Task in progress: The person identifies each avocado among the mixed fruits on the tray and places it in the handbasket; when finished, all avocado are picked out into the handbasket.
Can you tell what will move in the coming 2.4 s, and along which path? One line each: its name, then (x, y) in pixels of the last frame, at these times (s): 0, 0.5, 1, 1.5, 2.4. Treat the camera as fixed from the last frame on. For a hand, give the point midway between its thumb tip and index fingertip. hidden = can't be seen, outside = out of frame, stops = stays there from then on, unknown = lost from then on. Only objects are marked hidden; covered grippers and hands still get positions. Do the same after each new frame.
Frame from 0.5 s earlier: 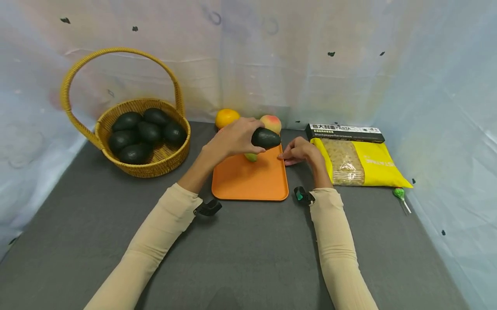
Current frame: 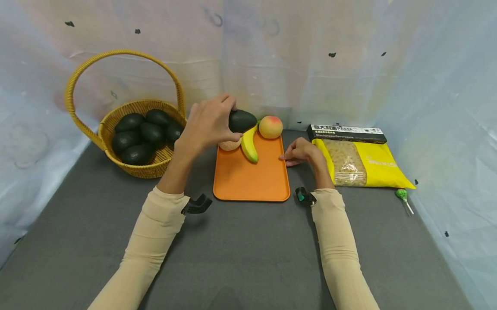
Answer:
dark green avocado: (241, 121) (197, 93) (152, 89) (152, 112) (158, 151)
left hand: (234, 124) (190, 94) (146, 92) (147, 117) (162, 150)

